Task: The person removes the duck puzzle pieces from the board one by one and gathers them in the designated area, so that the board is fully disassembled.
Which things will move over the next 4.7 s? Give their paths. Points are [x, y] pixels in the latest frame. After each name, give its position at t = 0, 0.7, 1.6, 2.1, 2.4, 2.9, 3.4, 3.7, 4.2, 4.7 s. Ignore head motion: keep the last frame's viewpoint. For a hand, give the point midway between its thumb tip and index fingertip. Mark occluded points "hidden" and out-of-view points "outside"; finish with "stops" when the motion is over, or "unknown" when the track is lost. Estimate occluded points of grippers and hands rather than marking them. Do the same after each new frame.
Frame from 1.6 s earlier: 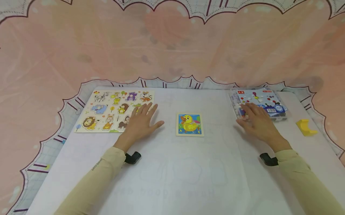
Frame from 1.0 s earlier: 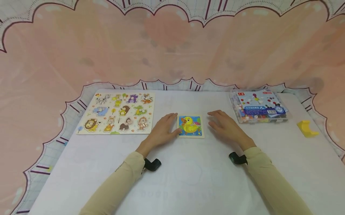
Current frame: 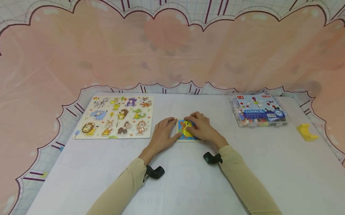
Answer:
blue corner puzzle piece with duck beak: [182, 123] [183, 124] [200, 120] [207, 121] [208, 122] [208, 122] [207, 123] [207, 123] hidden hidden
right hand: [182, 124] [182, 121] [200, 118] [206, 118] [207, 118] [207, 119] [206, 119] [205, 119] [193, 121] [183, 121]

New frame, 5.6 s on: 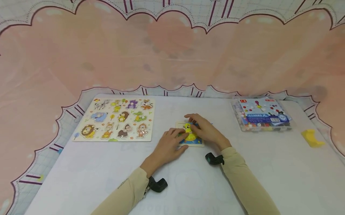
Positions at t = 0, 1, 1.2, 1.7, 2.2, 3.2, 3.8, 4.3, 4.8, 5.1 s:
duck head puzzle piece: [188, 126] [203, 123] [207, 124] [215, 125] [217, 126] [216, 126] hidden hidden hidden hidden
right hand: [184, 122] [200, 121] [205, 120] [212, 122] [214, 124] [213, 124] [201, 124] [192, 128] stops

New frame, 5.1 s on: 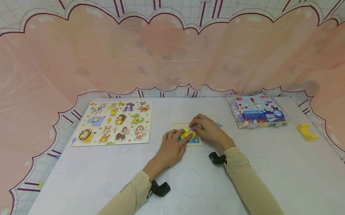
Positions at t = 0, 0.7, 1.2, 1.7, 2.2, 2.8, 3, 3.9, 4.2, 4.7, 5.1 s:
blue corner puzzle piece with green and pink patches: [192, 128] [193, 125] [195, 125] [205, 124] [215, 123] [219, 125] [220, 125] [221, 126] [220, 126] [223, 126] [224, 126]
left hand: [186, 140] [186, 139] [186, 139] [186, 139] [186, 139] [186, 139] [186, 139] [185, 139] [185, 139] [180, 135] [177, 133]
right hand: [188, 127] [187, 125] [190, 122] [200, 121] [209, 121] [215, 122] [216, 123] [218, 123] [217, 122] [202, 123] [186, 128]

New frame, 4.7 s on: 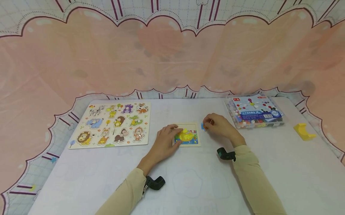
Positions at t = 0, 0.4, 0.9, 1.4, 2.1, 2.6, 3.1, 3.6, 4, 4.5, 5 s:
blue and yellow duck chest puzzle piece: [180, 135] [180, 135] [179, 136] [179, 135] [180, 133] [187, 129] [194, 132] [201, 133] [204, 135] stops
right hand: [201, 124] [185, 129] [178, 133] [178, 133] [179, 131] [186, 130] [194, 131] [200, 133] [203, 134] stops

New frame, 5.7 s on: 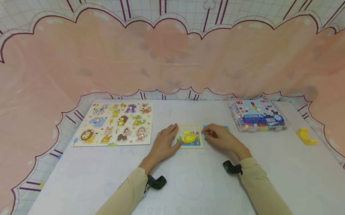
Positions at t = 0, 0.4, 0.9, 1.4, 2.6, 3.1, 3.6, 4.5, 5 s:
yellow duck body puzzle piece: [189, 136] [189, 136] [188, 136] [188, 135] [195, 134] [203, 134] [211, 135] [217, 137] [217, 137]
right hand: [200, 135] [193, 134] [187, 134] [187, 134] [194, 130] [201, 130] [209, 131] [216, 134] [215, 135]

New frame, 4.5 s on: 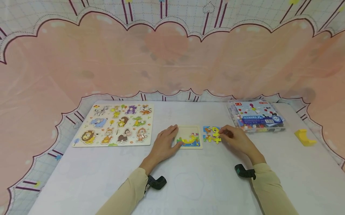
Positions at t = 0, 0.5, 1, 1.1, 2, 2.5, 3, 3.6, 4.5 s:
duck tail puzzle piece: [195, 137] [195, 137] [195, 137] [195, 137] [195, 137] [195, 136] [195, 137] [195, 136] [203, 136]
right hand: [215, 135] [215, 135] [215, 136] [215, 135] [201, 135] [193, 136] [193, 137] [194, 135] [203, 134]

